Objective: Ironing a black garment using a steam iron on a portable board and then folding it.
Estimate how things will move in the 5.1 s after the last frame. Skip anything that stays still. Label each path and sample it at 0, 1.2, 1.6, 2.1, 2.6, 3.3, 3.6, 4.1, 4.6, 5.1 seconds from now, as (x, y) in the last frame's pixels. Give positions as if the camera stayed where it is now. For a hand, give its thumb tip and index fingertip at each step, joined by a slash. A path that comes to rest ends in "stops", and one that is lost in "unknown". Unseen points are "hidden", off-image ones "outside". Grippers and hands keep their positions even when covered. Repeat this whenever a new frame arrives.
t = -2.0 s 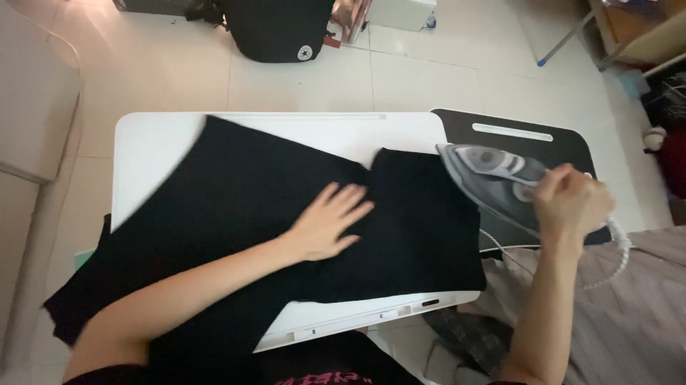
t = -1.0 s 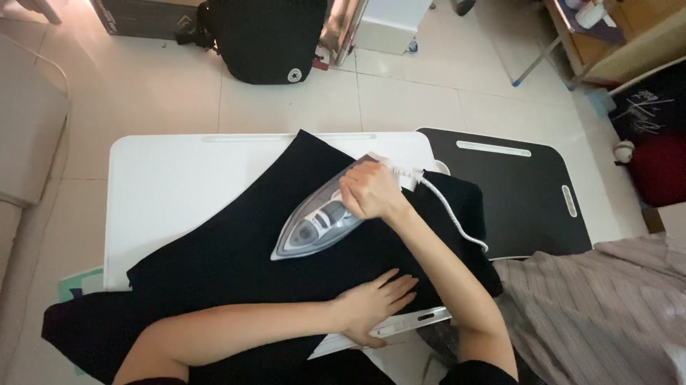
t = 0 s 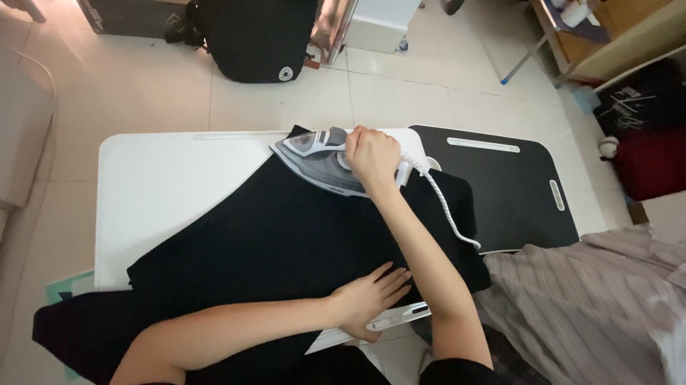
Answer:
grey and white steam iron: (338, 163) (313, 211) (312, 167) (309, 174) (336, 166) (372, 159) (366, 180) (337, 218) (322, 201) (356, 242)
black shorts: (277, 259) (277, 259) (277, 259) (277, 259) (277, 259) (253, 221) (243, 227) (238, 237) stops
left hand: (379, 339)/(407, 289) (380, 337)/(407, 286) (377, 336)/(406, 290) (379, 335)/(407, 286) (383, 341)/(404, 299) (176, 158)/(166, 153) (260, 251)/(236, 197) (225, 267)/(216, 217) (221, 171)/(206, 138) (219, 170)/(204, 137)
right hand: (357, 131)/(363, 145) (325, 178)/(337, 180) (332, 133)/(339, 153) (325, 145)/(334, 157) (351, 136)/(359, 149) (411, 121)/(413, 155) (393, 141)/(400, 171) (344, 187)/(361, 194) (336, 165)/(352, 180) (369, 220)/(386, 227)

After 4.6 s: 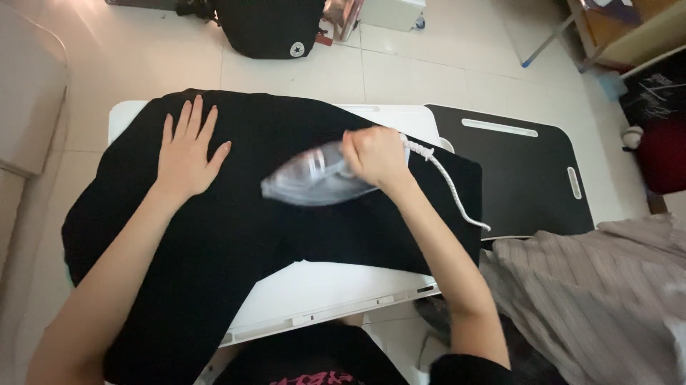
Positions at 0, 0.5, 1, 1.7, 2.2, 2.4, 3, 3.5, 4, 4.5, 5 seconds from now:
grey and white steam iron: (330, 175) (363, 218) (369, 224) (393, 208) (474, 205) (447, 205) (367, 195) (417, 179) (374, 189) (344, 150) (340, 140)
black shorts: (247, 212) (247, 212) (247, 212) (247, 212) (260, 211) (257, 241) (245, 237) (248, 231) stops
left hand: (229, 144)/(214, 110) (227, 143)/(212, 109) (226, 143)/(210, 109) (225, 144)/(208, 110) (330, 284)/(352, 253) (340, 314)/(360, 276) (149, 177)/(113, 140) (381, 316)/(416, 288) (403, 320)/(442, 293) (401, 315)/(435, 297) (402, 314)/(430, 296)
right hand: (345, 139)/(362, 155) (377, 196)/(395, 204) (381, 208)/(399, 214) (411, 183)/(424, 198) (519, 193)/(516, 222) (483, 189)/(481, 200) (397, 171)/(403, 184) (456, 157)/(457, 173) (401, 165)/(407, 173) (370, 113)/(374, 136) (359, 105)/(371, 122)

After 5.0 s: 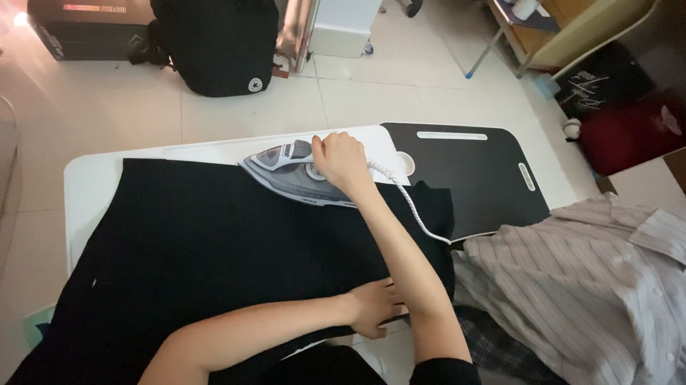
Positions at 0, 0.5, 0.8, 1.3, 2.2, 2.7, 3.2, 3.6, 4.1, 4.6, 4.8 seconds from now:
grey and white steam iron: (302, 173) (285, 203) (271, 170) (250, 195) (351, 194) (349, 179) (315, 176) (317, 191) (330, 210) (380, 180) (380, 210)
black shorts: (220, 271) (220, 271) (220, 271) (220, 271) (214, 275) (205, 271) (214, 276) (212, 282) (214, 284) (213, 280) (227, 282)
left hand: (383, 334)/(407, 312) (383, 337)/(410, 316) (381, 333)/(389, 327) (392, 331)/(402, 314) (179, 219)/(158, 177) (243, 225)/(223, 175) (249, 235)/(209, 172) (196, 249)/(155, 180) (242, 216)/(229, 178) (240, 217)/(226, 178) (226, 224)/(214, 185)
right hand: (316, 140)/(329, 154) (296, 167)/(311, 178) (278, 134)/(287, 155) (250, 160)/(262, 177) (375, 156)/(386, 168) (373, 142)/(380, 161) (338, 137)/(344, 155) (349, 151)/(359, 166) (349, 179)/(369, 185) (401, 148)/(410, 165) (397, 180)/(411, 189)

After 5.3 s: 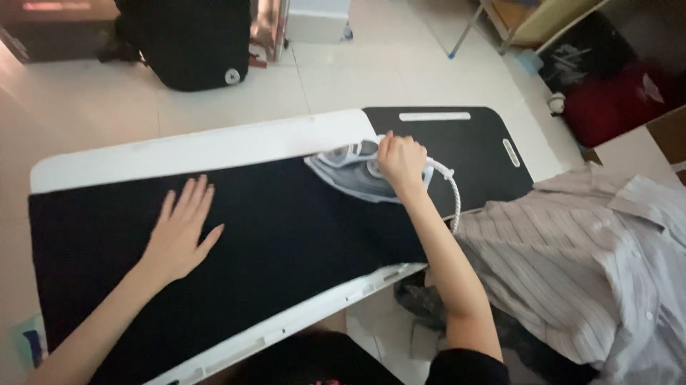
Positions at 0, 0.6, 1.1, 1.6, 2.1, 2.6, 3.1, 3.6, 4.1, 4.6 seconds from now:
grey and white steam iron: (367, 171) (395, 162) (410, 172) (451, 176) (453, 183) stops
black shorts: (204, 267) (204, 267) (204, 267) (204, 267) (204, 267) (221, 286) (201, 294) (253, 236) (237, 235) (253, 221)
left hand: (214, 226)/(207, 185) (217, 238)/(213, 198) (215, 241)/(211, 200) (201, 252)/(196, 208) (198, 233)/(202, 201) (36, 239)/(48, 237) (31, 156)/(20, 146) (293, 104)/(282, 84) (106, 179)/(89, 193) (126, 221)/(91, 225)
right hand: (388, 135)/(393, 153) (420, 128)/(418, 147) (433, 143)/(439, 158) (471, 158)/(468, 182) (390, 161)/(401, 144) (406, 191)/(407, 190) (489, 308)/(479, 310) (512, 380)/(511, 365) (401, 232)/(404, 236) (391, 176)/(398, 172)

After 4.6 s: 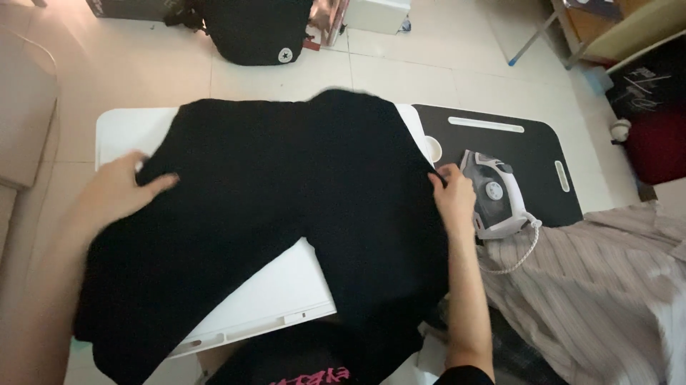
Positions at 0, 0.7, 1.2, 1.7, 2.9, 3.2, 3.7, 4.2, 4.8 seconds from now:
grey and white steam iron: (495, 195) (495, 195) (495, 195) (490, 193) (373, 160) (385, 125) (353, 151) (320, 174) (304, 119)
left hand: (171, 183)/(140, 181) (63, 319)/(81, 338) (82, 344)/(90, 342) (222, 218)/(211, 176) (214, 128)/(202, 101) (208, 125)/(208, 101) stops
right hand: (432, 179)/(440, 177) (425, 231)/(427, 222) (304, 341)/(285, 339) (518, 172)/(526, 187) (394, 121)/(409, 143) (404, 83)/(408, 105) (370, 111)/(382, 132) (328, 138)/(349, 152) (307, 76)/(325, 99)

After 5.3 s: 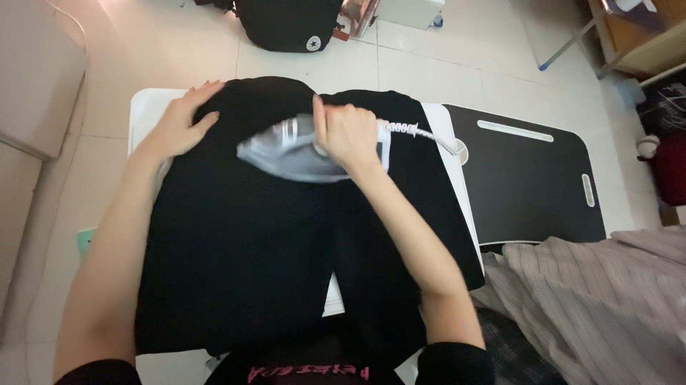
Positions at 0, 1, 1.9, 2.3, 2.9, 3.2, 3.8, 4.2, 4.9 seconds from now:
grey and white steam iron: (308, 149) (262, 168) (271, 184) (288, 219) (321, 160) (344, 192) (367, 240) (405, 207) (411, 187)
left hand: (216, 114)/(221, 83) (216, 107)/(217, 95) (209, 106)/(217, 95) (210, 104)/(218, 93) (203, 104)/(214, 93) (202, 105)/(214, 92) (198, 106)/(212, 93) (197, 107)/(206, 89) (340, 237)/(357, 219)
right hand: (313, 105)/(332, 131) (261, 126)/(283, 143) (271, 152)/(287, 161) (286, 208)/(298, 204) (326, 119)/(341, 133) (359, 157)/(372, 177) (382, 229)/(395, 237) (436, 182)/(438, 195) (439, 155)/(446, 178)

